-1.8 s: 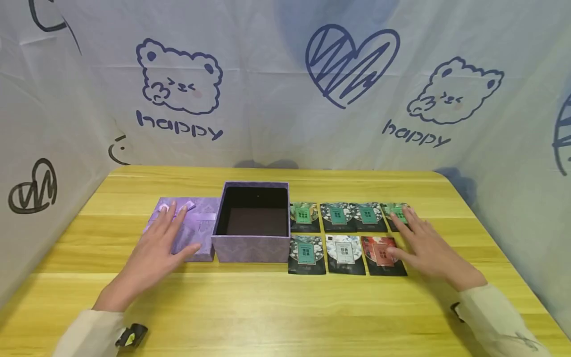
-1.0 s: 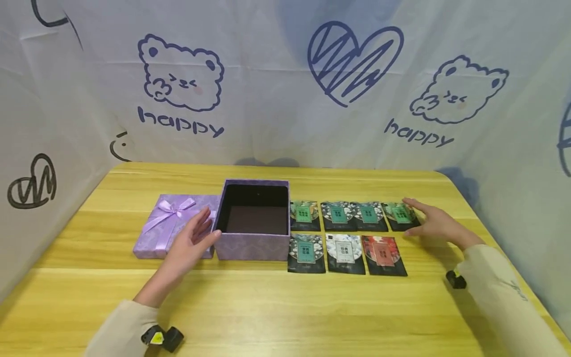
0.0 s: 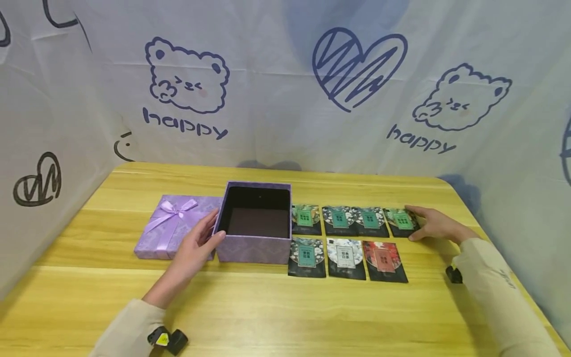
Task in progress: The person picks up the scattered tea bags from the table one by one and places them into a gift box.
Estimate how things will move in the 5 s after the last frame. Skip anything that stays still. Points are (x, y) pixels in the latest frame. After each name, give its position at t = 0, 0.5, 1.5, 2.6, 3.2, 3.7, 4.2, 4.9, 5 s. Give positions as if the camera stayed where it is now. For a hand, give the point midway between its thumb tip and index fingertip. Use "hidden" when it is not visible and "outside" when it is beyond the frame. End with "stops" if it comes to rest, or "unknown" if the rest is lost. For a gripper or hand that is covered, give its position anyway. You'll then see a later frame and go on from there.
green tea bag: (401, 222) (404, 222) (410, 221) (367, 215) (348, 218) (338, 218) (322, 213) (297, 210) (292, 209)
right hand: (397, 221) (398, 222) (401, 216) (361, 213) (344, 216) (335, 217) (319, 213) (295, 209) (290, 208)

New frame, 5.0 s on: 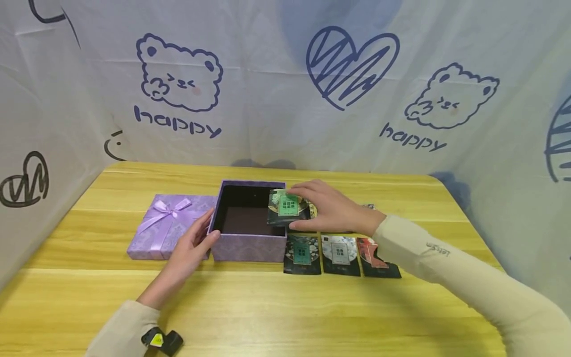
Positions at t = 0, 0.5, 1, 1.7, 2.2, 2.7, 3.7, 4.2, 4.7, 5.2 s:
green tea bag: (287, 207) (265, 210) (253, 208) (242, 212) (242, 220) (244, 226) stops
right hand: (286, 206) (265, 209) (252, 206) (242, 210) (242, 215) (244, 211) (275, 199) (301, 211) (324, 225) (345, 234)

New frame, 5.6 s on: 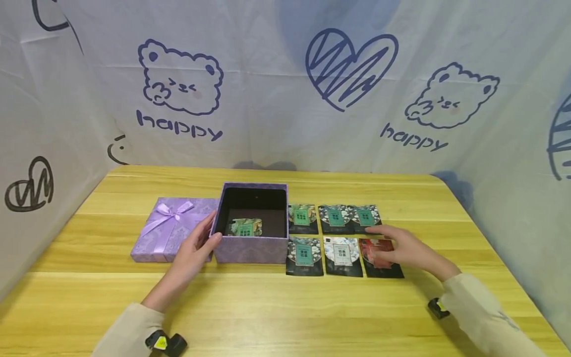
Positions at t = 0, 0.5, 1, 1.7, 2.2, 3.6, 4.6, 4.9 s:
red tea bag: (380, 258) (380, 258) (380, 256) (380, 254) (381, 245) (337, 231) (303, 204) (286, 204)
right hand: (361, 239) (370, 247) (373, 255) (372, 252) (374, 243) (331, 232) (299, 205) (283, 204)

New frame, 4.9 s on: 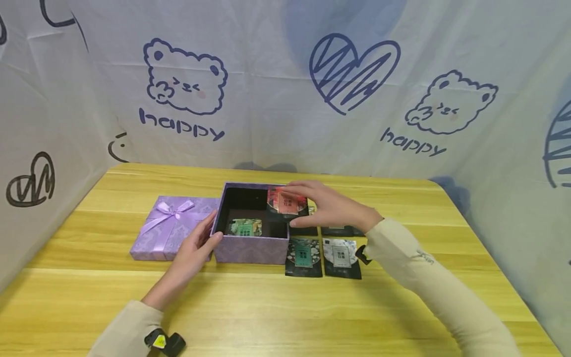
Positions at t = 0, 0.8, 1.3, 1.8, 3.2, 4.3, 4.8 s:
red tea bag: (287, 204) (253, 205) (246, 208) (246, 213) (262, 226) stops
right hand: (284, 204) (252, 205) (246, 205) (245, 210) (249, 208) (312, 199) (341, 211)

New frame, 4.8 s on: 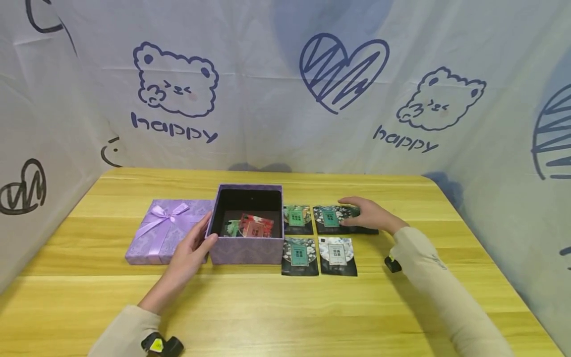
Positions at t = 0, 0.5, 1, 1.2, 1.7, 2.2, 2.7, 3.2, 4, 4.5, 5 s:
teal floral tea bag: (360, 221) (360, 221) (359, 219) (359, 219) (361, 219) (361, 220) (358, 218) (346, 216) (333, 219) (326, 213) (312, 206)
right hand: (335, 210) (347, 216) (352, 218) (353, 219) (354, 219) (353, 219) (349, 217) (339, 215) (326, 220) (320, 213) (306, 207)

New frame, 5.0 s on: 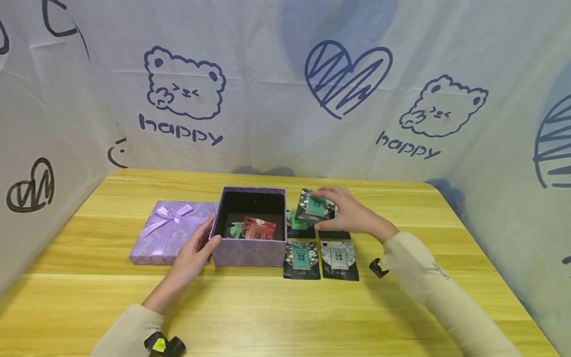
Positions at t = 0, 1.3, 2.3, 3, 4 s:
teal floral tea bag: (315, 207) (259, 204) (248, 218) (251, 230) (251, 230)
right hand: (309, 209) (256, 205) (246, 219) (246, 220) (269, 206)

